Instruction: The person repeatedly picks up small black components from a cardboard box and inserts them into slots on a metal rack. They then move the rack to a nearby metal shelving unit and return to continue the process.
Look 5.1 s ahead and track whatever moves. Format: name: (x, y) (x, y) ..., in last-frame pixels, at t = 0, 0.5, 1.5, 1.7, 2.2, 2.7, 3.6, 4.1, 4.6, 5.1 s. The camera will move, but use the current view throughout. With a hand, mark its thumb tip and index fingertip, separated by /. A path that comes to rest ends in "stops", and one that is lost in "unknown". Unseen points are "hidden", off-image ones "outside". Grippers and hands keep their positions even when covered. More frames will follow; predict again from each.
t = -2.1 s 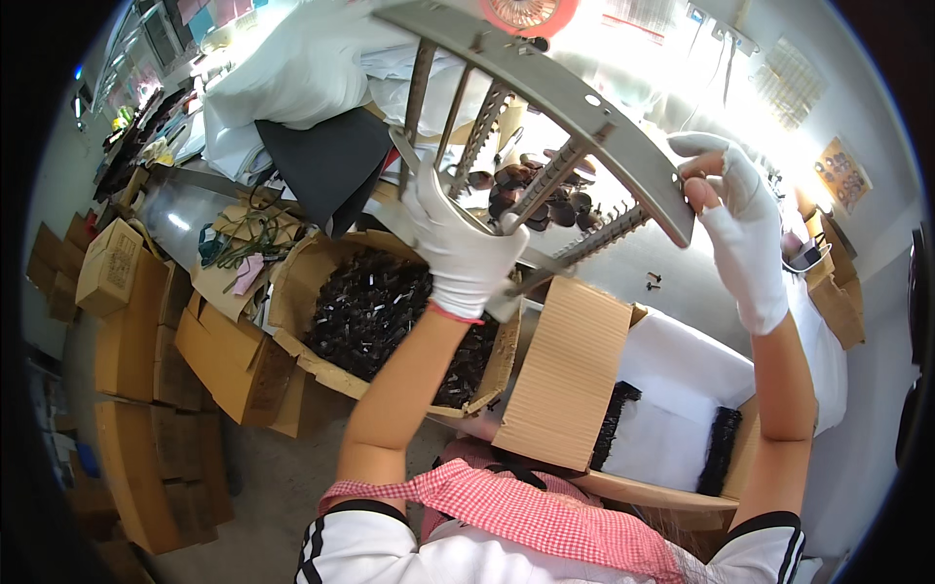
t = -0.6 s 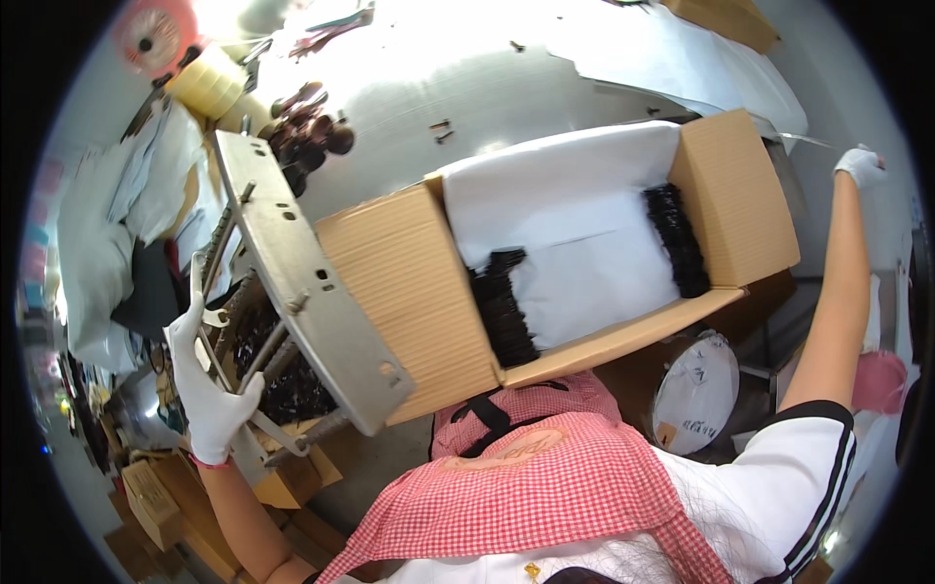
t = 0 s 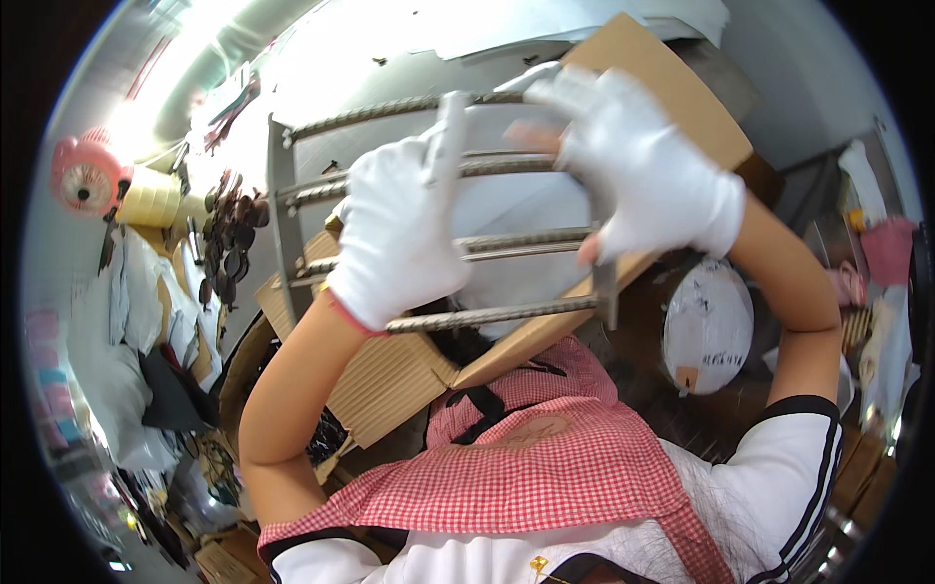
empty slotted metal rack: (446, 212) (637, 431) (584, 514) (611, 522) hidden hidden hidden hidden hidden hidden
metal rack with rows of dark lenses: hidden hidden hidden hidden (595, 487) (574, 486) (569, 82) (321, 71) (300, 101) (329, 92)
left hand: (445, 226)/(454, 95) (461, 242)/(471, 237) (403, 174)/(397, 183) (404, 172)/(396, 178) (416, 193)/(406, 193) (420, 188)/(416, 181) unknown
right hand: (585, 192)/(550, 126) (642, 474)/(692, 436) (588, 524)/(598, 526) (607, 531)/(612, 530) (609, 500)/(610, 512) (578, 498)/(581, 499) (511, 213)/(507, 166) outside (396, 75)/(374, 70) (452, 96)/(445, 66)

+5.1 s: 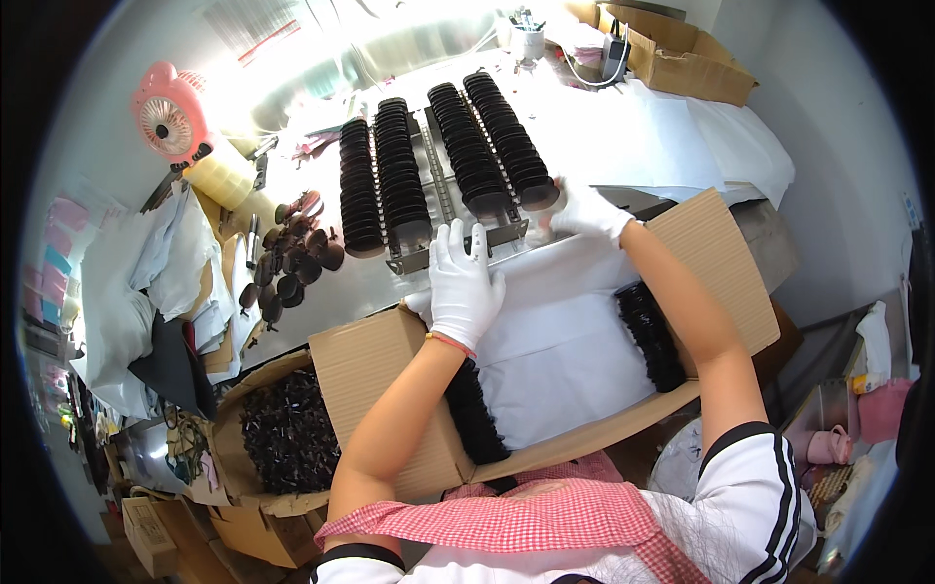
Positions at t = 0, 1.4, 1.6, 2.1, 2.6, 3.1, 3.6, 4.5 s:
stack of dark lenses: (532, 181) (510, 153) (509, 157) (461, 150) (490, 245) (457, 283) (489, 240) (494, 247)
left hand: (495, 269)/(475, 227) (497, 236)/(492, 227) (494, 244)/(496, 232) (490, 241)/(491, 231) (468, 235)/(455, 237) (411, 254)/(445, 240) (492, 232)/(488, 228) (461, 219)/(468, 206)
right hand: (543, 223)/(544, 189) (517, 166)/(508, 132) (511, 179)/(486, 147) (504, 164)/(483, 142) (488, 263)/(467, 233) (468, 298)/(428, 249) (497, 141)/(497, 111) (504, 193)/(482, 167)

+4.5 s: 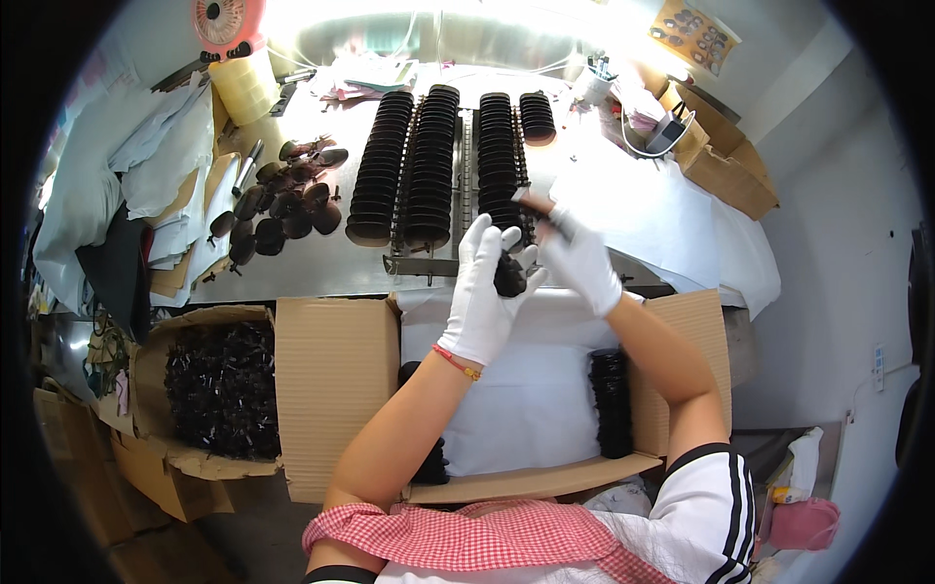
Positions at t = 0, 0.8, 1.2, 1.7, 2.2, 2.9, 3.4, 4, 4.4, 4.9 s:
stack of dark lenses: (508, 274) (497, 272) (501, 274) (494, 269) (483, 318) (552, 308) (602, 341) (597, 334) hidden hidden
left hand: (492, 235)/(498, 224) (510, 281)/(511, 266) (511, 279)/(513, 265) (477, 230)/(482, 225) (483, 296)/(487, 282) (533, 277)/(537, 255) (585, 329)/(586, 310) (605, 338)/(595, 320) (481, 290)/(481, 268) (399, 258)/(399, 247)
right hand: (539, 225)/(528, 191) (529, 147)/(534, 120) (530, 120)/(520, 100) (523, 208)/(511, 179) (521, 117)/(517, 104) (562, 295)/(553, 259) (617, 344)/(608, 326) (604, 327)/(603, 325) (551, 297)/(538, 258) (428, 242)/(424, 199)

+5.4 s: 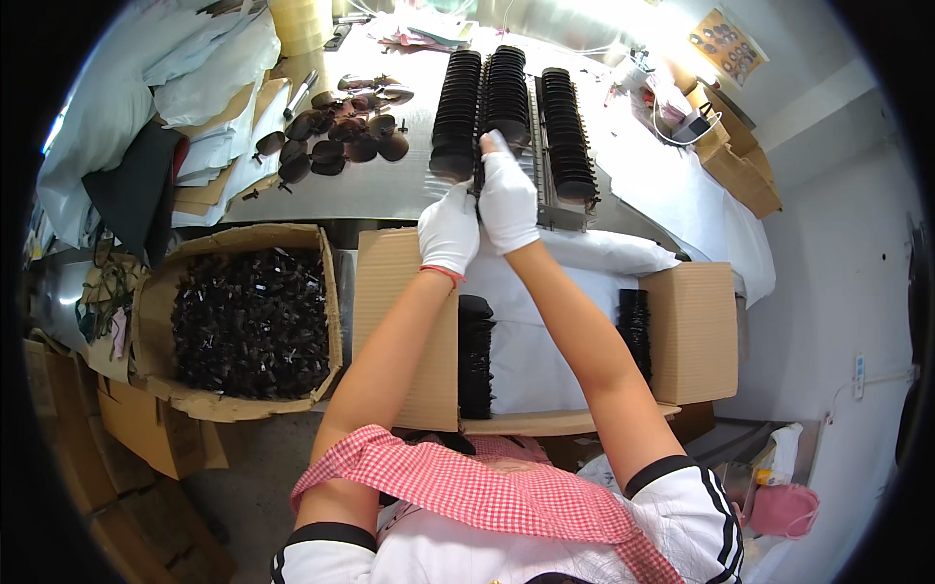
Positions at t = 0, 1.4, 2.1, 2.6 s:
stack of dark lenses: (484, 172) (517, 197) (526, 203) (527, 203)
left hand: (467, 197)/(466, 186) (533, 186)/(529, 179) (533, 207)/(532, 204) (538, 203)/(534, 196)
right hand: (494, 166)/(486, 134) (511, 120)/(507, 89) (494, 114)/(493, 83) (502, 90)/(486, 68)

